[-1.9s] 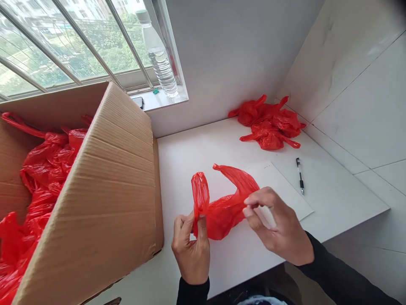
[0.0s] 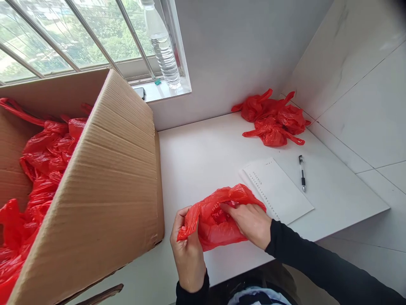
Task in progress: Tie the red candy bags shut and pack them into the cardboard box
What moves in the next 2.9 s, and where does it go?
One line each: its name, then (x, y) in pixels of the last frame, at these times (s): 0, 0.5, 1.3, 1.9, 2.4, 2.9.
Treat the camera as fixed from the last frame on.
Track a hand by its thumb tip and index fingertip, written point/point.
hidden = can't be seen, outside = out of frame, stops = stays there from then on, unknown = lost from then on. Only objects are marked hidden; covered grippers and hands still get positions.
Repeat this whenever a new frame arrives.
red plastic candy bag: (219, 220) (222, 218) (233, 220) (231, 231) (226, 228) (235, 235)
left hand: (196, 212)/(198, 212) (201, 216)/(201, 201) (223, 232)/(212, 212) (199, 232)/(198, 224) (189, 240)/(190, 212) (212, 253)/(196, 209)
right hand: (238, 220)/(225, 211) (243, 210)/(238, 212) (249, 193)/(247, 173) (254, 199)/(246, 199) (263, 201)/(253, 193) (242, 234)/(241, 233)

